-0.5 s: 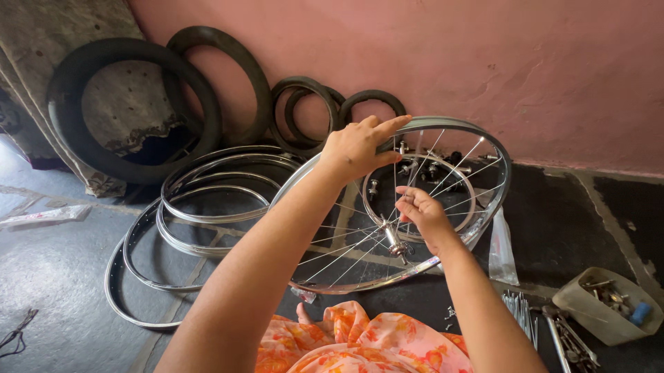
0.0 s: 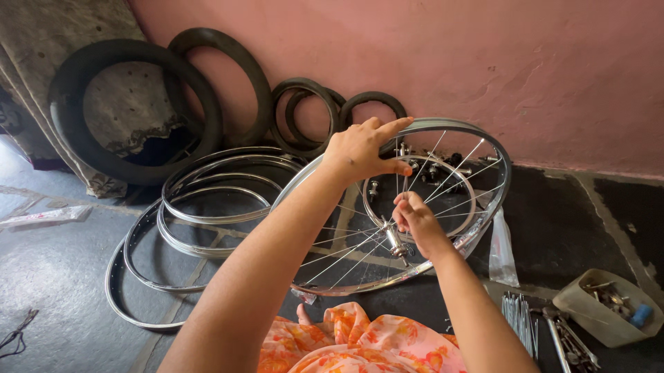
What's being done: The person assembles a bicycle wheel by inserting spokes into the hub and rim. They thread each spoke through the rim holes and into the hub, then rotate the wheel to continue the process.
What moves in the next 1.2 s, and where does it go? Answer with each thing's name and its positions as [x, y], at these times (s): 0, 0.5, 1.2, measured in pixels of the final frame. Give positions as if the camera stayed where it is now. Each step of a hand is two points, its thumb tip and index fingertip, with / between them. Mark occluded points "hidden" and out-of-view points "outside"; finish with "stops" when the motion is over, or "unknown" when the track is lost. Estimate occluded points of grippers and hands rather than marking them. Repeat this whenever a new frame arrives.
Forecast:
right hand: [402, 200]/[394, 205] [397, 204]/[391, 220] [395, 217]/[386, 212]

